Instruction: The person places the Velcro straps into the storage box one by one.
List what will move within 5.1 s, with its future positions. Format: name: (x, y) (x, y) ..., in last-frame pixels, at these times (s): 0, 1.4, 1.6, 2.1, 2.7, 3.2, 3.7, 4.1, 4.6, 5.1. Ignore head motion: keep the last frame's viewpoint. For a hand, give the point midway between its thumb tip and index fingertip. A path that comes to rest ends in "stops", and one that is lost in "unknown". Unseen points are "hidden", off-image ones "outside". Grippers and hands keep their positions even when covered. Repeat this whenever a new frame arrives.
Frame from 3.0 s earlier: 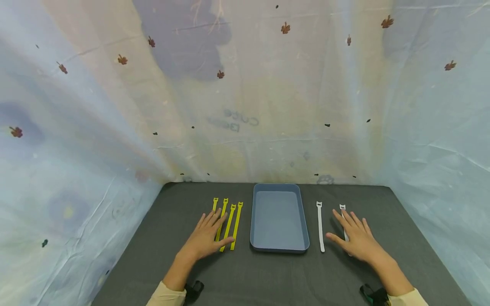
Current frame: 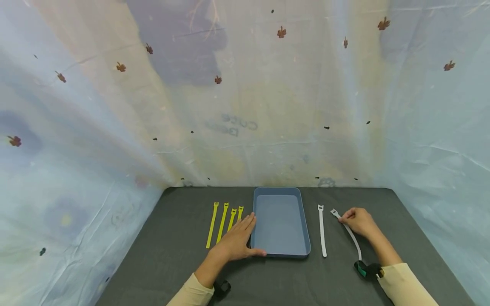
white Velcro strap: (351, 234) (316, 223) (309, 221) (290, 219) (273, 218) (264, 218) (261, 220) (261, 221) stops
right hand: (341, 221) (302, 202) (297, 201) (285, 199) (270, 200) (264, 202) (260, 206) (259, 208) stops

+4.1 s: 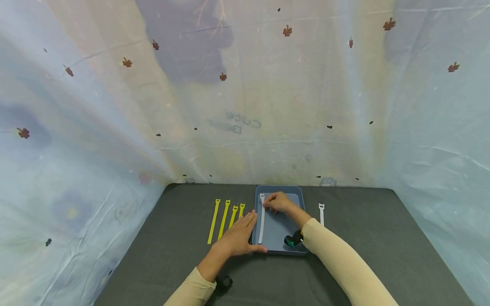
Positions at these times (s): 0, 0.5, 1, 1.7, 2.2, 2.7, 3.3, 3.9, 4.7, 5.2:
white Velcro strap: (322, 221) (322, 221) (322, 221) (322, 221) (322, 221) (322, 221) (322, 221) (330, 229) stops
right hand: (261, 206) (261, 207) (263, 208) (278, 202) (298, 202) (317, 208) (323, 211) (322, 214) stops

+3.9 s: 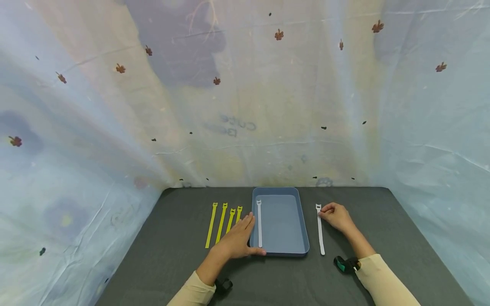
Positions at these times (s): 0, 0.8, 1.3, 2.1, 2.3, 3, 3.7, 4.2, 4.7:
white Velcro strap: (320, 229) (320, 232) (321, 230) (319, 227) (318, 226) (314, 218) (295, 212) (278, 219) (268, 219)
right hand: (319, 214) (317, 217) (317, 216) (314, 211) (312, 209) (306, 199) (290, 195) (272, 202) (264, 204)

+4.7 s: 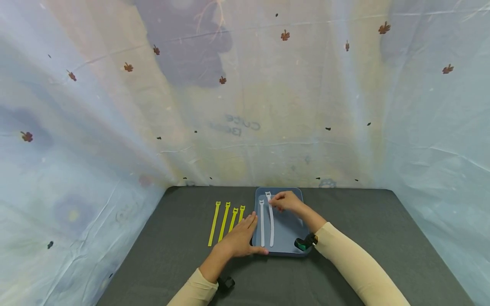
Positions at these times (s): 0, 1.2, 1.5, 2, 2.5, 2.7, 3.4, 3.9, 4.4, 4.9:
right hand: (268, 204) (265, 208) (266, 208) (268, 207) (276, 205) (281, 207) (292, 218) (295, 226) (295, 232) unknown

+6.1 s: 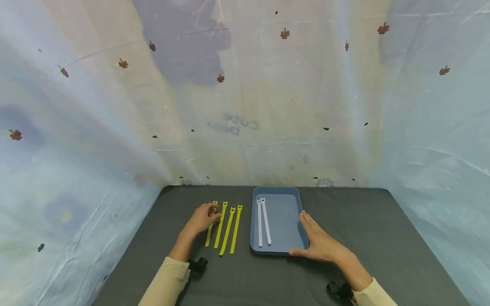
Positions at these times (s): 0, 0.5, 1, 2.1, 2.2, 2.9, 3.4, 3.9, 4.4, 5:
yellow Velcro strap: (211, 225) (211, 225) (211, 224) (211, 220) (212, 218) (238, 210) (264, 210) (277, 212) (283, 213) (289, 217)
left hand: (216, 212) (210, 212) (209, 213) (209, 211) (210, 209) (235, 201) (259, 203) (273, 203) (279, 204) (285, 209)

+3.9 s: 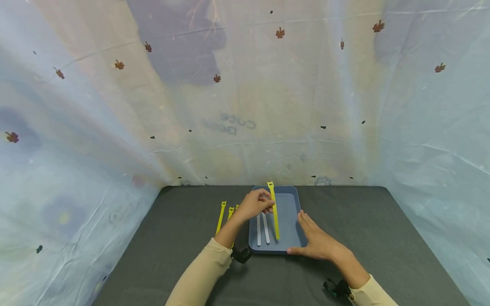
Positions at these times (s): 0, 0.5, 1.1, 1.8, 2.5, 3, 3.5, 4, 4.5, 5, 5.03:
yellow Velcro strap: (275, 211) (281, 212) (288, 216) (293, 219) stops
left hand: (271, 202) (278, 203) (283, 209) (287, 215) (288, 214) (278, 209) (258, 203) (231, 202) (217, 211) (217, 215) (217, 215)

